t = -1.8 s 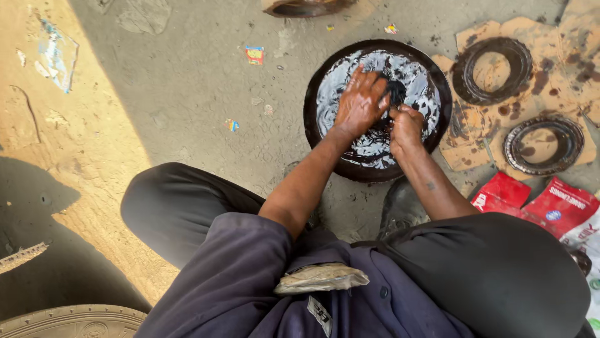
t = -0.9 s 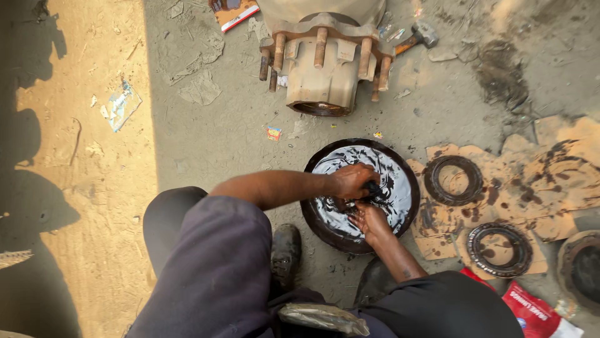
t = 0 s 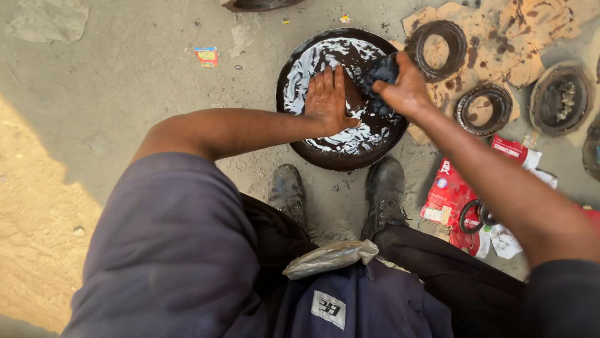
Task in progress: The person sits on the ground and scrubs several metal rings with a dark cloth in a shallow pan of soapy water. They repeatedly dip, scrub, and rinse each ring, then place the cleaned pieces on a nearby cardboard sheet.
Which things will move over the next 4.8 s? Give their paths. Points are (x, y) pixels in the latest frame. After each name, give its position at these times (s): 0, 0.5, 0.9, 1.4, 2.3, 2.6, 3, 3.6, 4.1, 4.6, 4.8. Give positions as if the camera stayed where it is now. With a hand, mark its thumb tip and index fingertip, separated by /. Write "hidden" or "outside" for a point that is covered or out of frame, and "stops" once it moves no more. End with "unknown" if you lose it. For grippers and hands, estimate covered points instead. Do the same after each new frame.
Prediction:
dark wet cloth: (382, 77) (370, 103) (369, 103) (343, 97) (346, 97) (355, 76) (374, 92) (370, 88) (362, 91) (363, 69) (376, 89)
left hand: (355, 125)/(334, 64) (335, 121)/(354, 55) (334, 126)/(351, 57) (330, 114)/(344, 66) (344, 99)/(349, 66) (346, 111)/(347, 66) (343, 119)/(346, 67) (336, 117)/(336, 58) (345, 109)/(346, 61) (347, 118)/(347, 65) (346, 119)/(348, 66)
right hand: (376, 86)/(390, 66) (364, 118)/(381, 87) (371, 113)/(375, 89) (345, 113)/(351, 79) (346, 108)/(361, 85) (359, 81)/(372, 65) (375, 94)/(379, 88) (370, 120)/(365, 84) (357, 108)/(367, 85) (374, 74)/(383, 63) (381, 91)/(383, 87)

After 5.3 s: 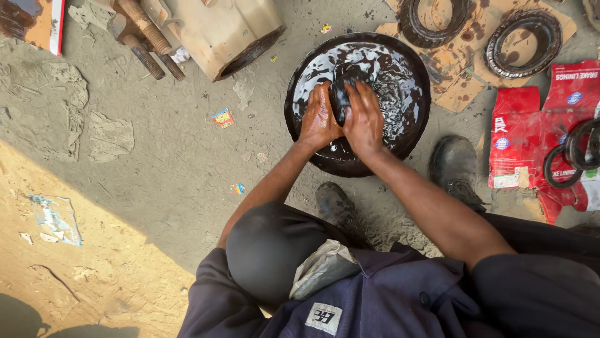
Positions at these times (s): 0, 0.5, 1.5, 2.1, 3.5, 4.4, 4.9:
dark wet cloth: (345, 89) (374, 87) (355, 94) (366, 70) (349, 55) (344, 58) (363, 99)
left hand: (351, 126)/(329, 81) (349, 130)/(329, 81) (349, 118)/(326, 85) (342, 129)/(314, 79) (349, 128)/(327, 82) stops
right hand: (355, 103)/(354, 85) (378, 91)/(379, 88) (359, 104)/(363, 90) (372, 75)/(376, 55) (353, 65)/(359, 57) (348, 67)/(352, 59) (357, 117)/(358, 111)

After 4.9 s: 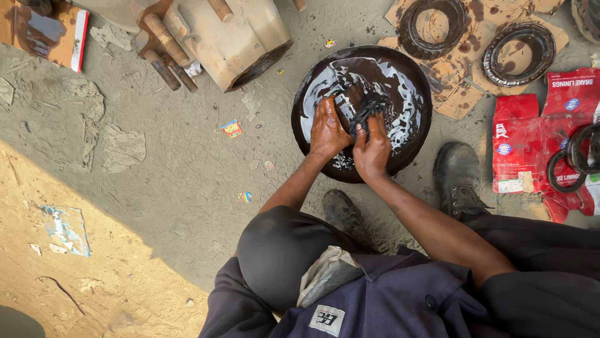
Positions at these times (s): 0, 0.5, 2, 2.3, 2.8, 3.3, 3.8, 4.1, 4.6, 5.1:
dark cylindrical metal sleeve: (349, 110) (349, 108) (343, 113) (346, 114) (337, 114) (333, 113) (332, 115) (335, 112) (340, 109) (338, 114)
dark wet cloth: (369, 109) (366, 76) (342, 98) (365, 86) (355, 98) (364, 85) (332, 111) (329, 101) (363, 84) (338, 103)
left hand: (351, 129)/(332, 98) (355, 136)/(328, 94) (348, 138)/(321, 95) (349, 140)/(317, 96) (343, 142)/(314, 95) (339, 142)/(312, 99) (334, 128)/(319, 97) (349, 137)/(322, 99) (351, 138)/(322, 97) (346, 128)/(324, 97)
right hand: (363, 126)/(364, 121) (363, 78)/(366, 75) (345, 106)/(348, 84) (360, 82)/(367, 76) (374, 133)/(352, 96) (386, 113)/(357, 92) (343, 131)/(333, 100) (344, 110)/(335, 84) (365, 87)/(373, 89) (348, 113)/(340, 100)

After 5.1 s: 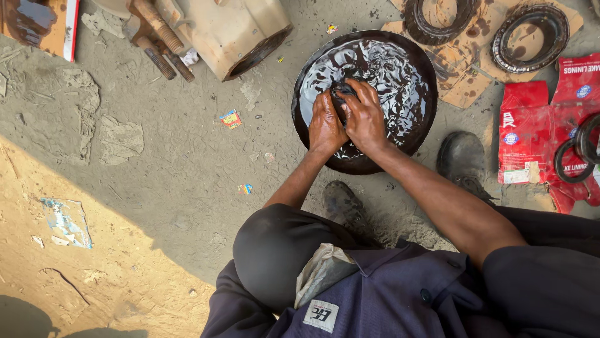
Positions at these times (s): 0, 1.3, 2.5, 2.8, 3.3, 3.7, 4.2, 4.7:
dark cylindrical metal sleeve: (341, 106) (338, 99) (340, 95) (339, 99) (346, 102) (333, 95) (350, 103) (338, 100)
dark wet cloth: (342, 95) (343, 94) (356, 124) (355, 121) (352, 116) (349, 112) hidden hidden
left hand: (349, 120)/(327, 88) (344, 108)/(315, 104) (341, 85)/(342, 91) (343, 89)/(344, 97) (352, 97)/(352, 103) (335, 88)/(335, 94) (354, 98)/(352, 104) (345, 95)/(346, 103)
right hand: (352, 104)/(344, 91) (352, 104)/(342, 86) (356, 129)/(351, 114) (366, 122)/(357, 117) (353, 122)/(346, 115) (369, 134)/(350, 119) (352, 126)/(344, 122) (367, 130)/(358, 126)

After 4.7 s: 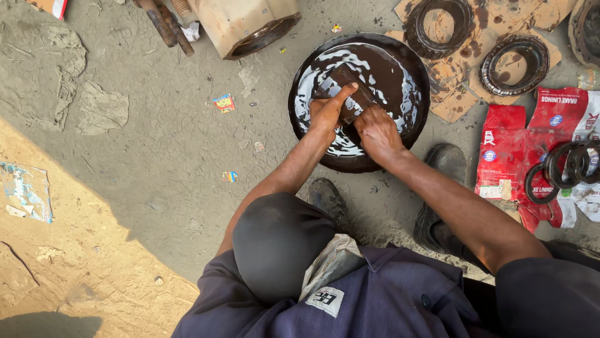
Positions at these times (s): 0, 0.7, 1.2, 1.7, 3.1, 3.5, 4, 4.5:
dark cylindrical metal sleeve: (345, 94) (333, 84) (339, 88) (341, 87) (353, 94) (348, 93) (356, 93) (335, 91)
dark wet cloth: hidden (378, 114) (363, 113) (348, 131) hidden hidden hidden (355, 120)
left hand: (353, 90)/(351, 99) (332, 73)/(332, 83) (324, 69)/(338, 79) (323, 69)/(340, 81) (355, 87)/(352, 96) (349, 80)/(351, 88) (360, 86)/(355, 96) (345, 80)/(343, 88)
right hand: (367, 129)/(359, 123) (391, 118)/(392, 112) (341, 136)/(352, 104) (348, 139)/(355, 108) (353, 120)/(346, 116) (355, 122)/(347, 115) (356, 124)/(350, 121) (374, 132)/(362, 119)

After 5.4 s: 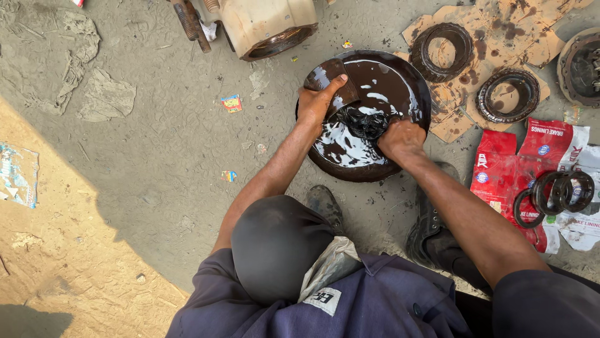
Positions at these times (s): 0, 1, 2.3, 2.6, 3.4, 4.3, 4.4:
dark cylindrical metal sleeve: (333, 88) (344, 102) (349, 104) (351, 106) (349, 104) stops
left hand: (344, 78)/(325, 81) (333, 74)/(343, 88) (359, 95)/(353, 99) (361, 99)/(355, 104) (352, 92)/(352, 96) (360, 88)/(355, 94) (362, 90)/(357, 97)
right hand: (389, 133)/(398, 143) (348, 128)/(349, 107) (362, 134)/(359, 133) (348, 126)/(342, 122) (362, 132)/(361, 136) (357, 127)/(355, 124) (356, 130)/(351, 124)

